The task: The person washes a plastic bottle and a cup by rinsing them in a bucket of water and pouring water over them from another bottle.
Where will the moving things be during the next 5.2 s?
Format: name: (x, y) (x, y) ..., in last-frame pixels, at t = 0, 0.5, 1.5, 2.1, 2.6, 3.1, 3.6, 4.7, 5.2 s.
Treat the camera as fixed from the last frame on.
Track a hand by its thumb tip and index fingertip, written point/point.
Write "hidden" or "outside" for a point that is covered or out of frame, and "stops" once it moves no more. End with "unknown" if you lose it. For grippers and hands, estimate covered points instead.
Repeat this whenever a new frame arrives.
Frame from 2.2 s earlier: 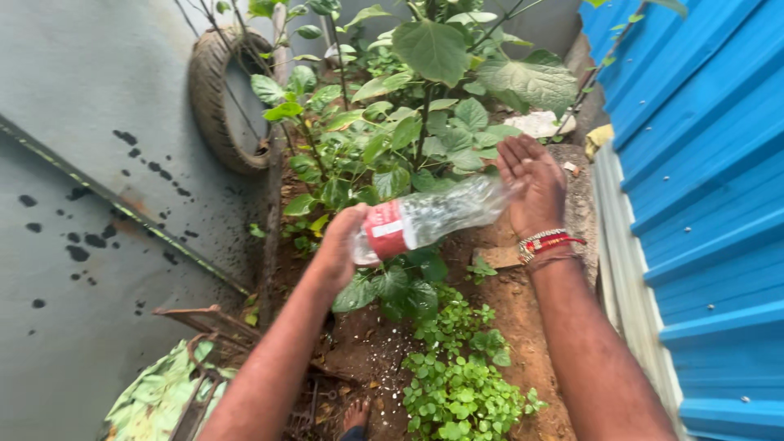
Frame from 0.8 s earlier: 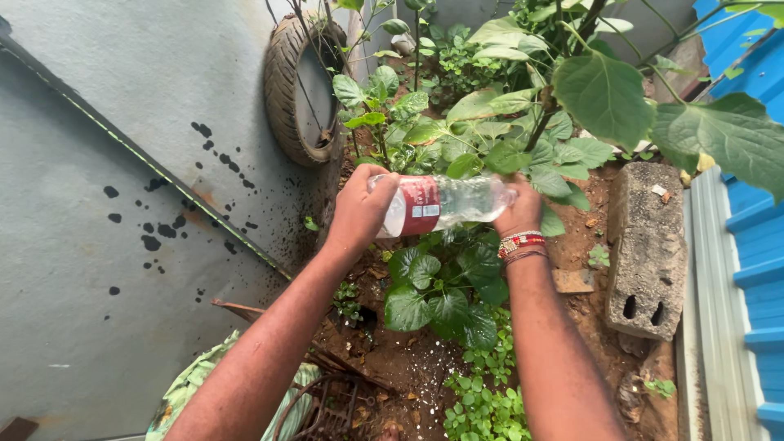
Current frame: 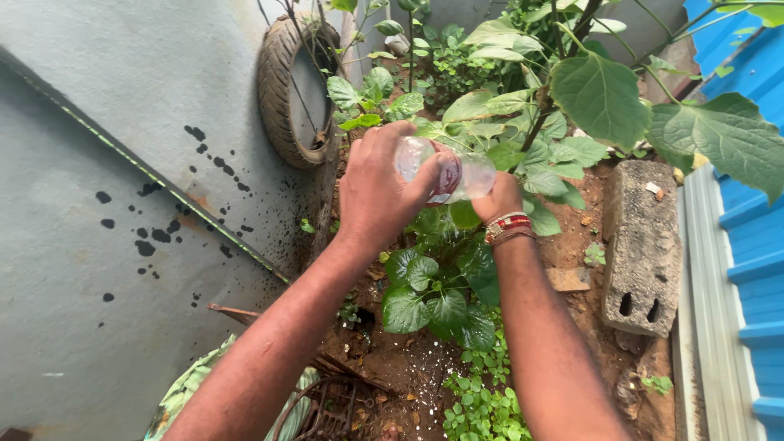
clear plastic bottle with red label: (447, 174) (450, 179) (534, 245) (669, 417) outside outside outside hidden hidden
left hand: (436, 162)/(407, 128) (431, 172)/(405, 125) (530, 275)/(509, 212) (584, 332)/(587, 330) outside outside outside unknown
right hand: (492, 163)/(480, 154) (494, 161)/(479, 154) (597, 225)/(576, 225) outside outside outside unknown

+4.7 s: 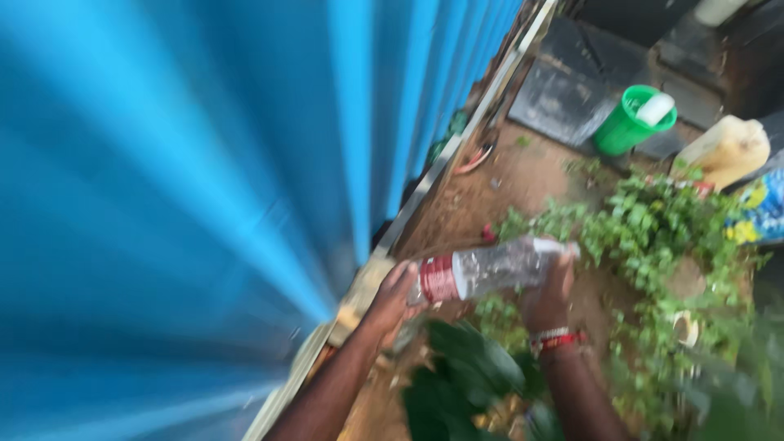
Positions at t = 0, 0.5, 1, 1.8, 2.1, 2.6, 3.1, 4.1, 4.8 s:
clear plastic bottle with red label: (486, 269) (620, 206) (665, 142) (696, 28) (712, 10) outside outside outside (726, 9)
left hand: (412, 267)/(415, 261) (542, 196)/(537, 199) (601, 123)/(597, 127) (656, 12)/(647, 17) outside/(666, 0) outside outside outside (716, 13)/(732, 23)
right hand: (565, 257)/(543, 239) (695, 195)/(680, 188) (722, 137)/(713, 136) (735, 25)/(733, 32) (750, 5)/(751, 13) outside outside outside outside/(732, 10)

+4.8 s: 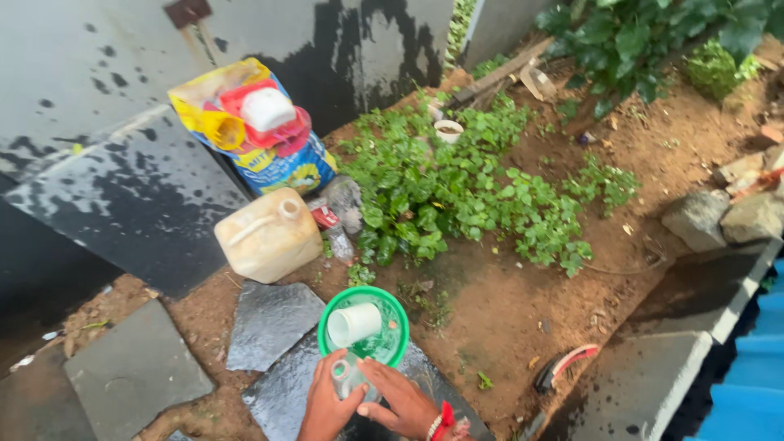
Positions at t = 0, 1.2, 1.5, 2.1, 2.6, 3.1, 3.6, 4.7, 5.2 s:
clear plastic bottle with red label: (350, 382) (347, 348) (350, 347) (349, 348) (354, 343) stops
white plastic cup: (355, 323) (359, 317) (362, 313) (358, 310) (367, 314) (363, 313) (365, 312) (386, 320) (385, 327)
left hand: (363, 386)/(342, 350) (354, 350)/(338, 327) (356, 345)/(341, 322) (358, 350)/(345, 329) (362, 345)/(350, 326) stops
right hand: (364, 410)/(363, 364) (368, 348)/(360, 317) (368, 339)/(366, 310) (362, 332)/(347, 311) (368, 338)/(363, 311) (370, 337)/(360, 315) (373, 335)/(372, 328) (379, 346)/(385, 345) (382, 353)/(387, 350)

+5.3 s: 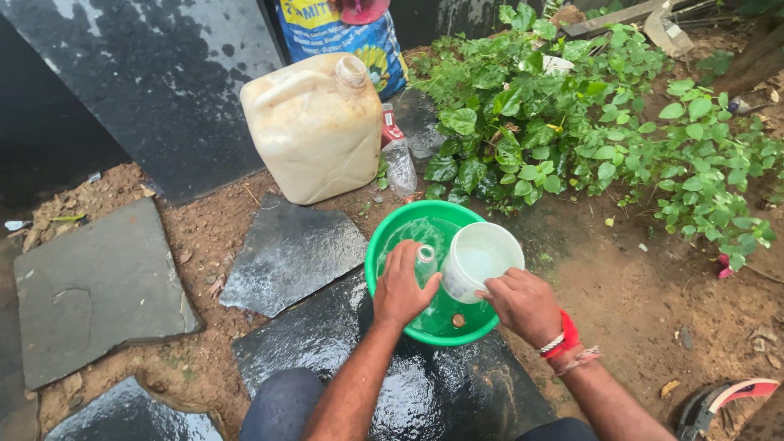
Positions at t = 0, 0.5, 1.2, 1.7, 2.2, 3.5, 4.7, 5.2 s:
white plastic cup: (481, 262) (478, 261) (479, 259) (482, 265) (484, 270) (497, 277) stops
right hand: (480, 296)/(491, 290) (485, 298)/(492, 286) (486, 294)/(497, 283) (489, 298)/(498, 286) (492, 300)/(499, 286) (499, 300)/(508, 285) stops

